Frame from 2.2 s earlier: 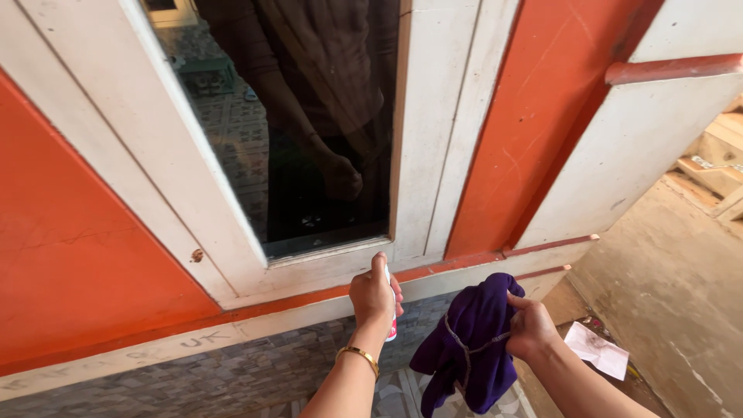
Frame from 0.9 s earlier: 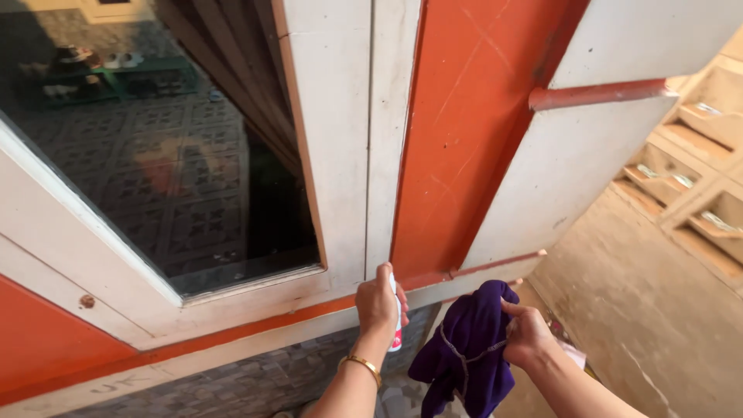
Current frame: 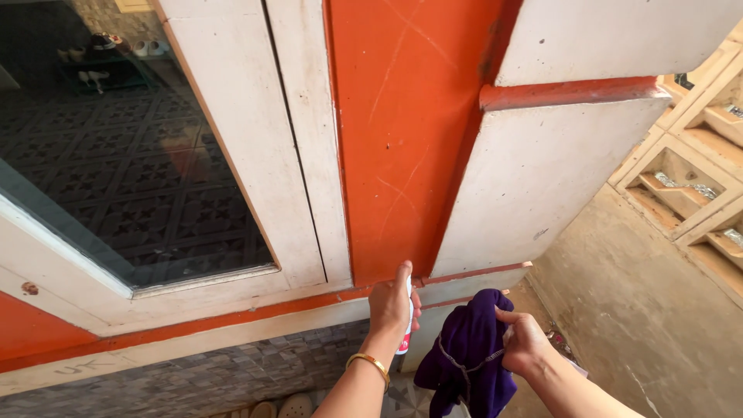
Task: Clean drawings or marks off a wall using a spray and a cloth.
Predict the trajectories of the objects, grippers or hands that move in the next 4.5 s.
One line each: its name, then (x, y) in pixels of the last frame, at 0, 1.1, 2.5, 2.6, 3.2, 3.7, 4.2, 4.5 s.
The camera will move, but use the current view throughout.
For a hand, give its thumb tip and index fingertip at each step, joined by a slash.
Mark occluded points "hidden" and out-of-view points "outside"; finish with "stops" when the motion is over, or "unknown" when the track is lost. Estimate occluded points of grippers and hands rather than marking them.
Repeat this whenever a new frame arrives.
small white spray bottle with pink label: (407, 316) (249, 340) (256, 339) (253, 339) (193, 344) (143, 353) (107, 363) (86, 368)
purple cloth: (470, 352) (395, 371) (344, 345) (375, 342) (297, 347) (265, 352) (254, 352) (147, 368)
left hand: (406, 260)/(414, 297) (242, 277)/(259, 329) (237, 286)/(262, 325) (232, 286)/(257, 324) (171, 293)/(196, 330) (115, 302)/(146, 336) (76, 314)/(111, 347) (48, 322)/(88, 352)
right hand: (492, 309)/(484, 310) (416, 308)/(410, 311) (362, 284)/(369, 271) (398, 280)/(405, 272) (306, 284)/(320, 280) (277, 291)/(283, 275) (235, 293)/(245, 282) (137, 312)/(139, 301)

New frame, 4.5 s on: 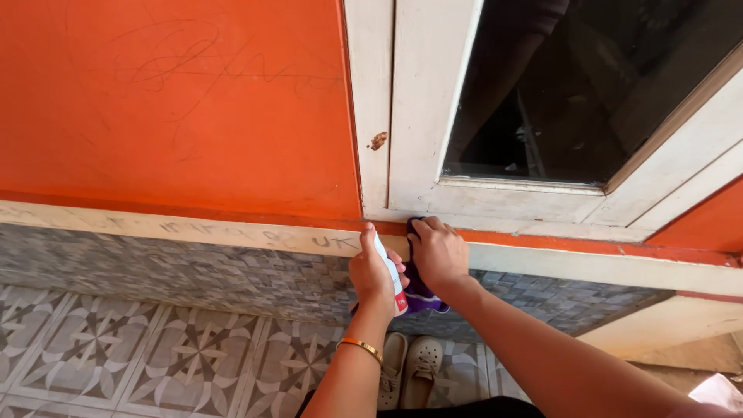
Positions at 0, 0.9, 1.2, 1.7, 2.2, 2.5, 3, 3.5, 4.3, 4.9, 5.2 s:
small white spray bottle with pink label: (392, 274) (310, 276) (292, 273) (315, 275) (330, 263) (370, 262) (436, 274) (502, 274) (551, 283) (449, 270) (388, 272)
purple cloth: (418, 290) (349, 294) (338, 295) (405, 310) (367, 282) (429, 301) (577, 319) (544, 312) (621, 328) (548, 308) (474, 307)
left hand: (366, 223)/(392, 260) (277, 229)/(309, 259) (256, 227)/(290, 256) (282, 229)/(312, 259) (298, 217)/(328, 246) (339, 214)/(368, 247) (409, 218)/(436, 257) (477, 214)/(503, 259) (521, 222)/(548, 265) (417, 216)/(445, 253) (355, 223)/(386, 257)
right hand: (412, 235)/(414, 225) (349, 237)/(350, 228) (298, 245)/(290, 231) (407, 254)/(402, 231) (361, 251)/(350, 221) (440, 253)/(426, 227) (559, 254)/(552, 238) (575, 264)/(556, 243) (654, 268)/(650, 251) (572, 246)/(569, 234) (461, 241)/(459, 231)

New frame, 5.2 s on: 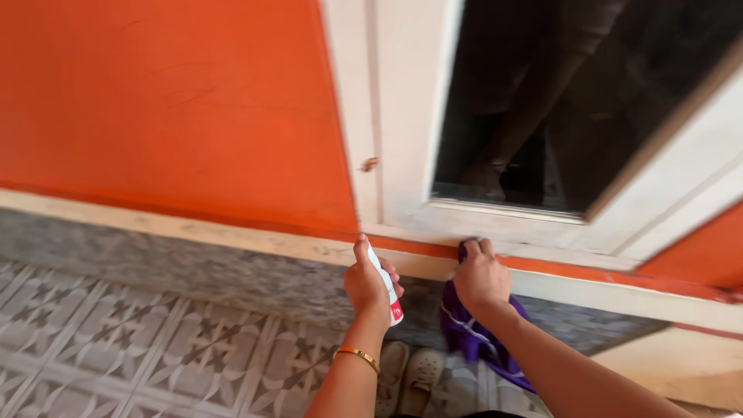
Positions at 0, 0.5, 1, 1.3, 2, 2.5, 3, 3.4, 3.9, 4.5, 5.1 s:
small white spray bottle with pink label: (388, 286) (280, 282) (277, 281) (306, 275) (441, 290) (568, 341) (690, 383) outside outside outside outside
purple cloth: (474, 325) (323, 299) (359, 309) (425, 305) (487, 313) (612, 367) outside outside outside outside outside
left hand: (359, 236)/(386, 271) (252, 235)/(281, 267) (246, 232)/(275, 266) (281, 221)/(324, 238) (445, 209)/(452, 263) (577, 230)/(573, 290) (724, 278)/(705, 322) outside outside outside outside
right hand: (465, 259)/(465, 248) (295, 254)/(288, 239) (359, 264)/(350, 240) (440, 246)/(436, 239) (525, 254)/(499, 245) (648, 287)/(606, 315) outside outside outside outside outside

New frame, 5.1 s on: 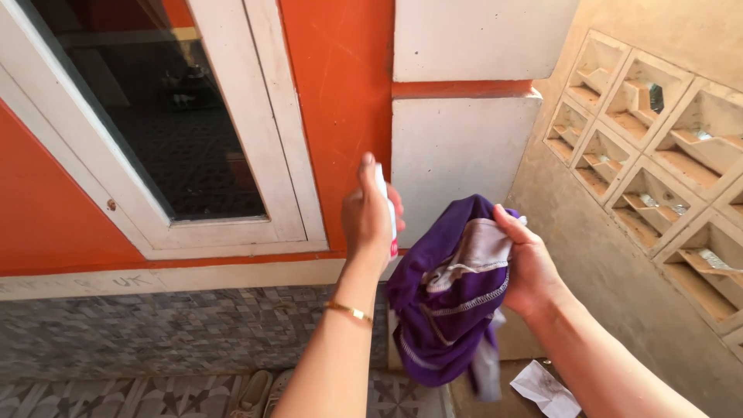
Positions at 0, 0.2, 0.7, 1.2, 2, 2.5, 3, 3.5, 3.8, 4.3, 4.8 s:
small white spray bottle with pink label: (389, 212) (388, 177) (409, 142) (398, 103) hidden hidden (480, 125) (390, 117) (373, 118) (351, 116) (358, 119)
purple cloth: (453, 290) (464, 261) (460, 224) (451, 213) (526, 151) (537, 145) (551, 140) (507, 177) (506, 164) (417, 173) (462, 152)
left hand: (364, 156)/(395, 208) (367, 116)/(391, 172) (397, 82)/(411, 136) (410, 83)/(419, 135) (452, 87)/(452, 136) (493, 87)/(493, 131) (480, 77)/(485, 129) (382, 69)/(393, 122) (361, 70)/(377, 121) (336, 68)/(356, 114) (346, 72)/(364, 118)
right hand: (499, 208)/(479, 226) (507, 189)/(485, 201) (509, 160)/(485, 168) (494, 151)/(474, 160) (581, 91)/(577, 98) (579, 93)/(569, 102) (560, 98)/(548, 128) (509, 114)/(515, 140) (474, 112)/(488, 142) (413, 127)/(413, 122) (430, 110)/(434, 116)

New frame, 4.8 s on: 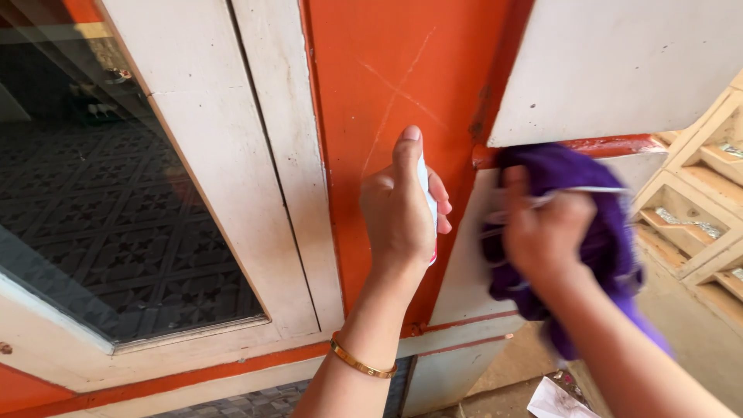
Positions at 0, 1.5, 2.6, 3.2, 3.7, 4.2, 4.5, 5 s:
small white spray bottle with pink label: (428, 207) (478, 202) (398, 206) (359, 209) (414, 220) (425, 226) (452, 257) (449, 327)
purple cloth: (575, 238) (606, 246) (477, 265) (468, 254) (566, 229) (582, 241) (600, 215) (581, 355)
left hand: (406, 131)/(435, 202) (457, 130)/(475, 201) (365, 131)/(403, 202) (326, 132)/(367, 208) (388, 142)/(419, 215) (393, 154)/(430, 225) (419, 194)/(456, 253) (434, 278)/(452, 315)
right hand: (516, 170)/(517, 176) (617, 156)/(609, 173) (483, 165)/(474, 174) (538, 164)/(500, 172) (481, 168)/(480, 174) (596, 155)/(597, 148) (614, 155)/(611, 150) (608, 288)/(599, 280)

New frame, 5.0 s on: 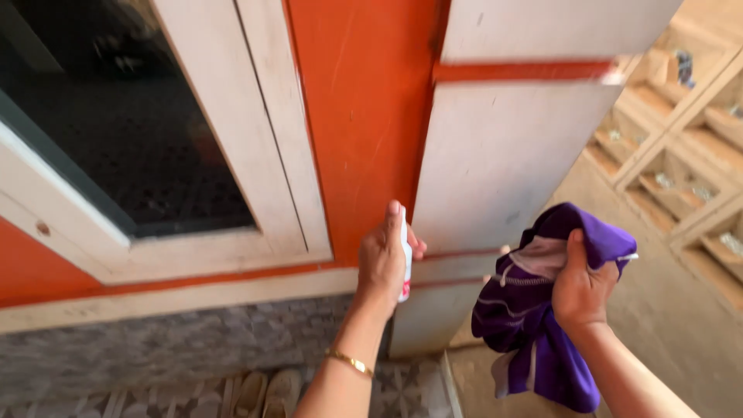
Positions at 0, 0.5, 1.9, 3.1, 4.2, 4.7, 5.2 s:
small white spray bottle with pink label: (405, 255) (383, 281) (478, 262) (308, 276) (287, 281) (236, 265) (167, 260)
purple cloth: (543, 300) (484, 299) (514, 297) (376, 287) (386, 283) (315, 274) (258, 296)
left hand: (393, 204)/(411, 246) (378, 242)/(387, 282) (489, 227)/(484, 256) (286, 241)/(309, 268) (260, 246)/(288, 274) (193, 204)/(255, 216) (136, 181)/(178, 238)
right hand: (577, 232)/(570, 227) (518, 255)/(516, 248) (550, 263)/(542, 260) (366, 281)/(368, 274) (347, 259)/(355, 270) (346, 202)/(318, 203) (299, 198)/(281, 210)

